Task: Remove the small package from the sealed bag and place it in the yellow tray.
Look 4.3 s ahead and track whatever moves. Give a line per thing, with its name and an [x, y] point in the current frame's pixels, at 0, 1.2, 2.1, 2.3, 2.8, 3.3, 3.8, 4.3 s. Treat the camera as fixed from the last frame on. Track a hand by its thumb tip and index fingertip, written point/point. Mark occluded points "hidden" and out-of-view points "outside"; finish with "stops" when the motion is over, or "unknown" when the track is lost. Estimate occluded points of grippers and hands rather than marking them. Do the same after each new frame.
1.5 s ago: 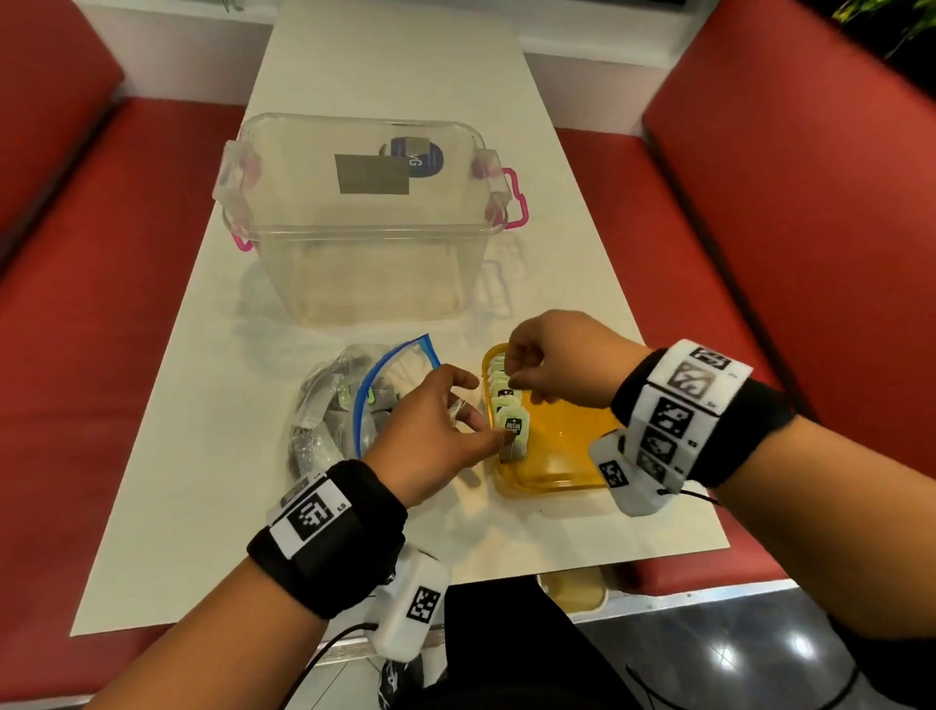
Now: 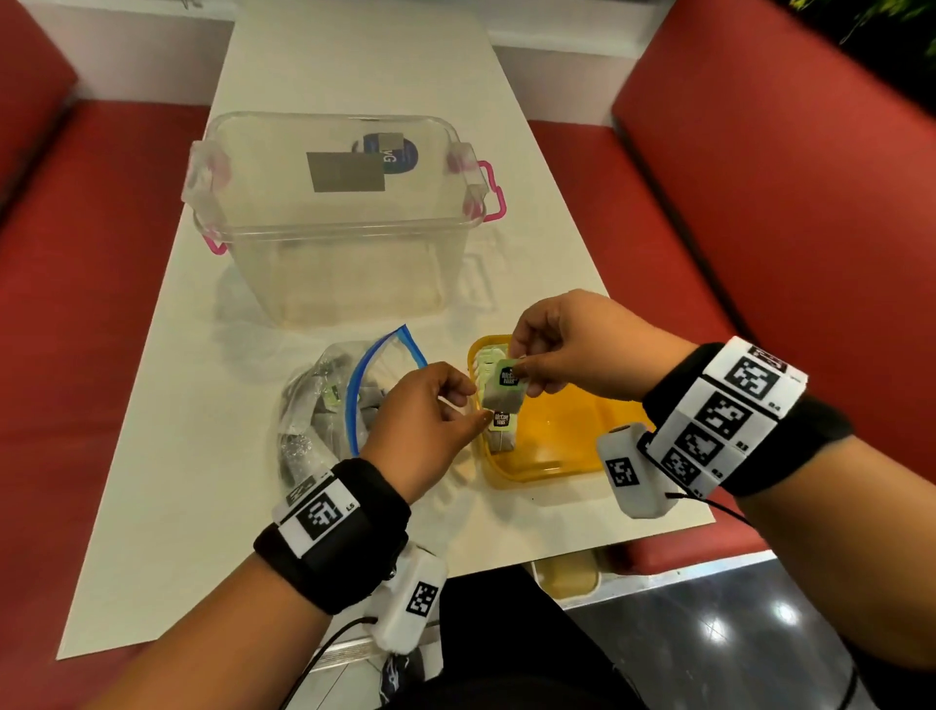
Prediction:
clear zip bag with blue seal: [345, 398] [345, 398] [338, 436] [336, 433] [346, 436] [322, 398] stops
handful of tea bags: hidden hidden hidden hidden [422, 391] [412, 408] [400, 398] [398, 392]
left hand: [492, 408]/[474, 392] [282, 379]/[293, 382] [327, 495]/[296, 433] [323, 494]/[292, 432] [298, 480]/[279, 410] [422, 362]/[434, 355] [402, 348]/[419, 345] [400, 359]/[412, 339]
right hand: [516, 364]/[516, 361] [400, 401]/[394, 402] [358, 430]/[360, 436] [342, 425]/[347, 409] [420, 393]/[439, 365] [399, 402]/[402, 362] [420, 418]/[415, 398] [472, 342]/[467, 338]

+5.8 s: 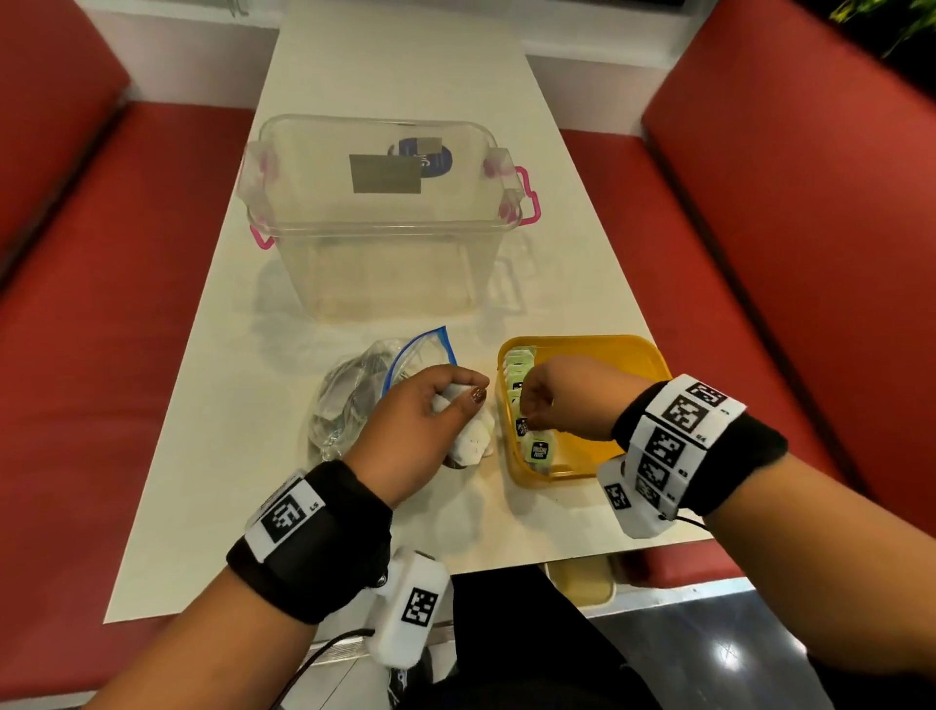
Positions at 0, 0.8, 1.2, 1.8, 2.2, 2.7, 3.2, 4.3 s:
handful of tea bags: [469, 432] [454, 404] [464, 404] [486, 403] [487, 415] [486, 419] [487, 421] [474, 425]
tea bag with green tag: hidden hidden [523, 356] [537, 373] [553, 453] [534, 456] [534, 444] hidden
left hand: [477, 388]/[488, 381] [433, 337]/[478, 362] [466, 368]/[488, 351] [509, 376]/[511, 369] [520, 419]/[494, 401] [520, 422]/[497, 405] [521, 422]/[497, 404] [461, 357]/[499, 385]
right hand: [525, 421]/[524, 413] [482, 401]/[469, 399] [553, 325]/[541, 328] [552, 369]/[552, 367] [551, 453]/[549, 451] [541, 449]/[530, 443] [533, 438]/[542, 410] [483, 462]/[469, 423]

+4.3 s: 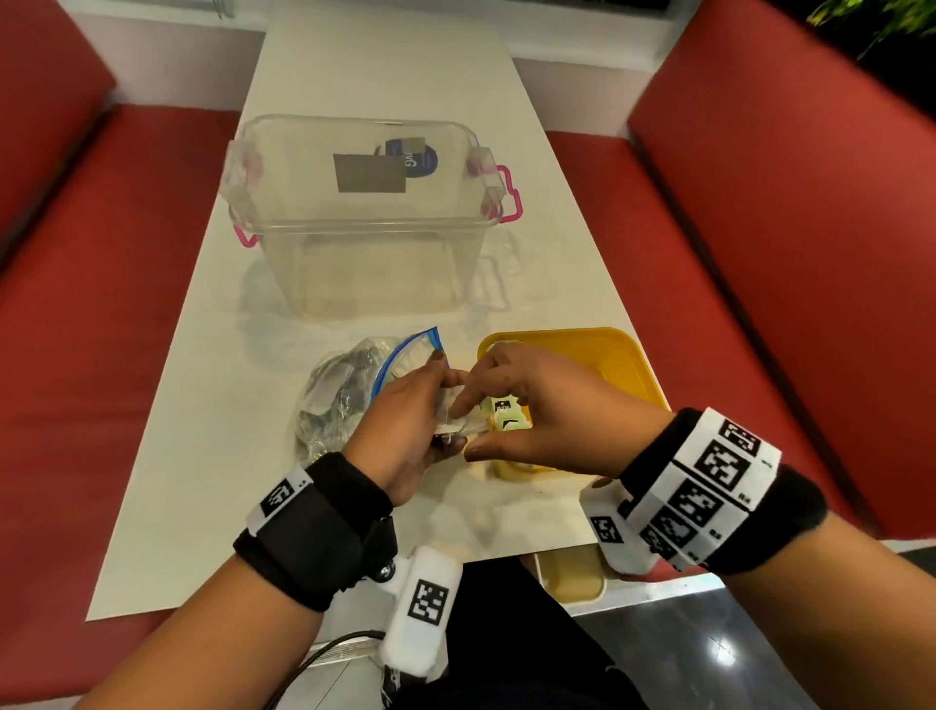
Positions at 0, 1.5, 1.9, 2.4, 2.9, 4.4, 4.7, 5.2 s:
handful of tea bags: [455, 417] [461, 399] [470, 401] [464, 412] [463, 413] [455, 387] [452, 378] [440, 378]
tea bag with green tag: hidden [505, 362] [516, 365] [526, 447] [514, 441] [523, 441] stops
tea bag with green tag: hidden hidden hidden hidden hidden [484, 402] [489, 398] [505, 355]
left hand: [442, 350]/[480, 378] [486, 375]/[495, 374] [496, 385]/[492, 379] [499, 413]/[483, 414] [497, 413]/[482, 412] [478, 391]/[462, 329] [462, 378]/[473, 344] [471, 362]/[480, 355]
right hand: [462, 452]/[449, 415] [523, 344]/[513, 341] [517, 363]/[506, 357] [527, 455]/[527, 451] [514, 451]/[511, 437] [487, 371]/[475, 349] [494, 378]/[491, 359] [533, 340]/[529, 332]

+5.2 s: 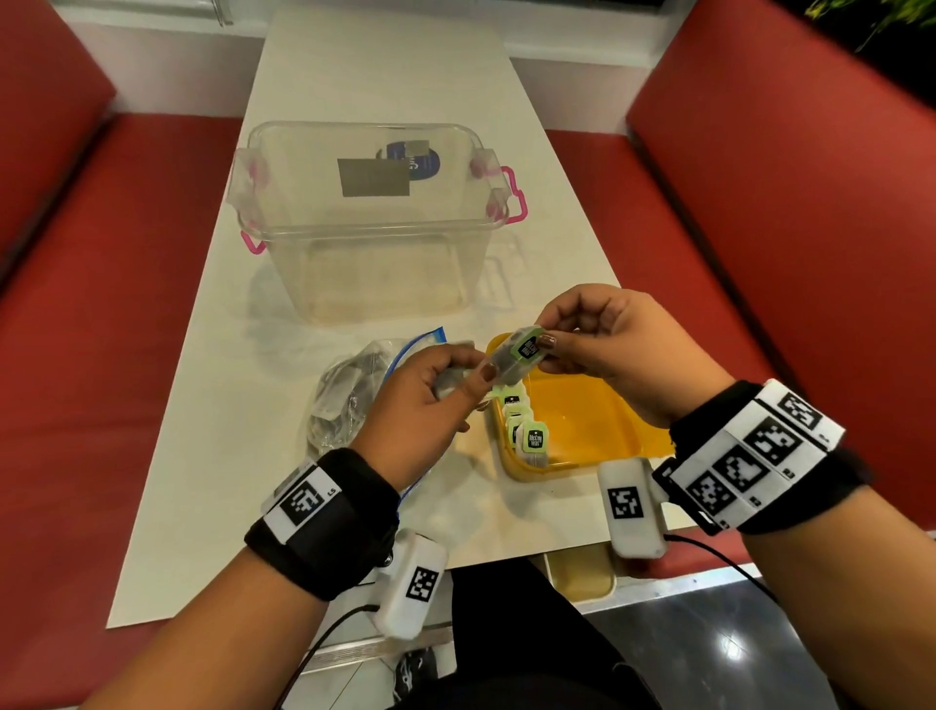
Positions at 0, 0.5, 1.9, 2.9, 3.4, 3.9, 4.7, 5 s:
handful of tea bags: [452, 381] [460, 368] [479, 412] [448, 369] [461, 378] [464, 371] [478, 407] [479, 408]
tea bag with green tag: [516, 356] [514, 352] [538, 360] [540, 359] [542, 359] [542, 359] hidden hidden
tea bag with green tag: hidden hidden hidden [485, 363] [506, 352] [533, 338] [534, 369] [536, 365]
left hand: [483, 363]/[492, 357] [496, 363]/[496, 350] [511, 407]/[490, 398] [454, 361]/[467, 356] [499, 375]/[493, 353] [489, 370]/[489, 374] [510, 408]/[488, 402] [512, 405]/[490, 401]
right hand: [543, 340]/[539, 332] [544, 333]/[538, 331] [546, 337]/[547, 334] [499, 349]/[503, 346] [515, 326]/[504, 323] [543, 321]/[538, 320] [551, 340]/[539, 344] [556, 336]/[543, 339]

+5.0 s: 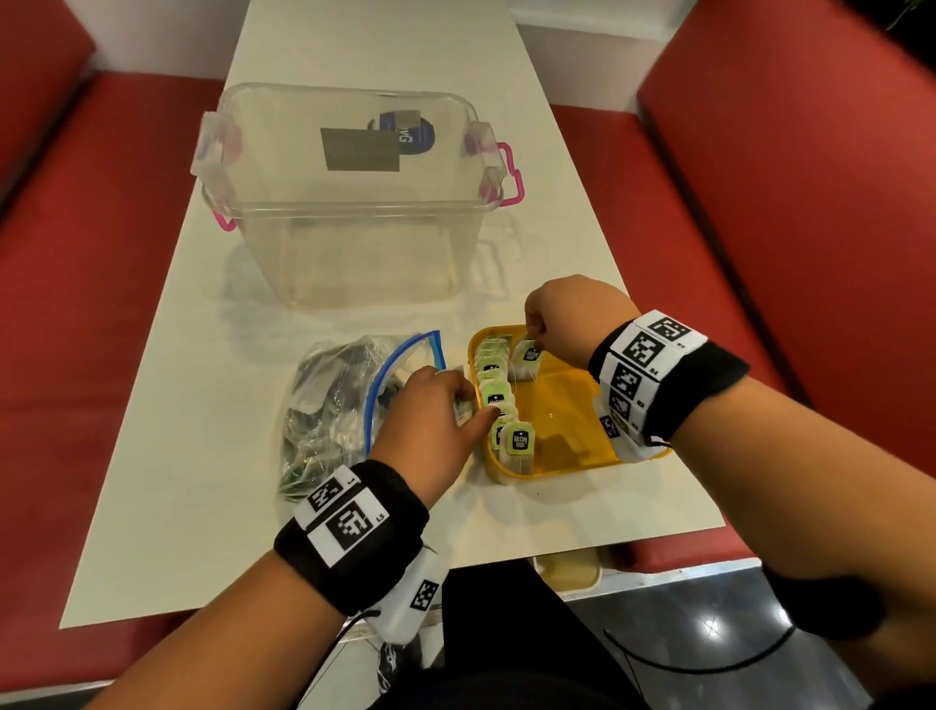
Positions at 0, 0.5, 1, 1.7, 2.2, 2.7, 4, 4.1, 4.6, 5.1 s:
clear zip bag with blue seal: [342, 403] [342, 403] [342, 403] [342, 403] [342, 403] [342, 403] [336, 463] [337, 465] [334, 463] [341, 452]
tea bag with green tag: hidden [457, 372] [484, 368] [493, 349] [535, 344] [525, 368] [513, 377] stops
left hand: [499, 404]/[476, 399] [458, 381]/[443, 302] [472, 410]/[485, 352] [484, 352]/[482, 338] [488, 393]/[471, 387] [489, 400]/[471, 388] [322, 483]/[300, 425] [321, 482]/[299, 423] [320, 477]/[295, 419] [308, 478]/[288, 432]
right hand: [550, 330]/[535, 333] [503, 331]/[500, 327] [498, 346]/[488, 342] [513, 328]/[508, 326] [554, 322]/[549, 321] [532, 335]/[529, 343] [377, 492]/[397, 458] [373, 501]/[380, 456] [379, 455]/[386, 456] [411, 447]/[443, 451]

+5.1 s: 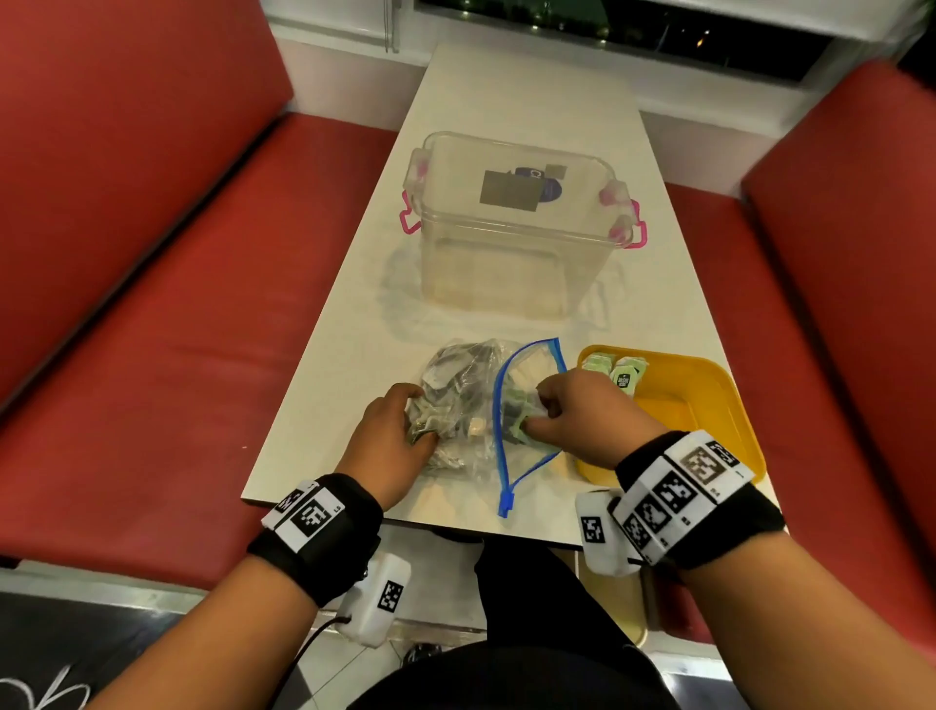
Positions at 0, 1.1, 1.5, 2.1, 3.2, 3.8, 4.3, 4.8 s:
clear zip bag with blue seal: [475, 410] [500, 348] stops
handful of tea bags: [524, 417] [565, 376] [545, 365] [537, 373] [544, 379] [546, 384] [543, 380] [530, 380]
tea bag with green tag: hidden [581, 362] [570, 347] [648, 351] [626, 386] stops
tea bag with green tag: hidden hidden hidden [522, 361] [526, 370] [561, 380] [610, 349] [635, 411]
left hand: [433, 433]/[423, 394] [585, 314]/[603, 359] [575, 362]/[568, 342] [556, 378]/[548, 356] [556, 390]/[550, 363] [582, 406]/[577, 378] [566, 381]/[556, 368] [546, 374]/[548, 357]
right hand: [529, 420]/[562, 423] [570, 364]/[605, 368] [568, 351]/[580, 339] [664, 340]/[660, 335] [629, 353]/[631, 347] [570, 371]/[559, 351] [627, 330]/[623, 327] [640, 392]/[640, 387]

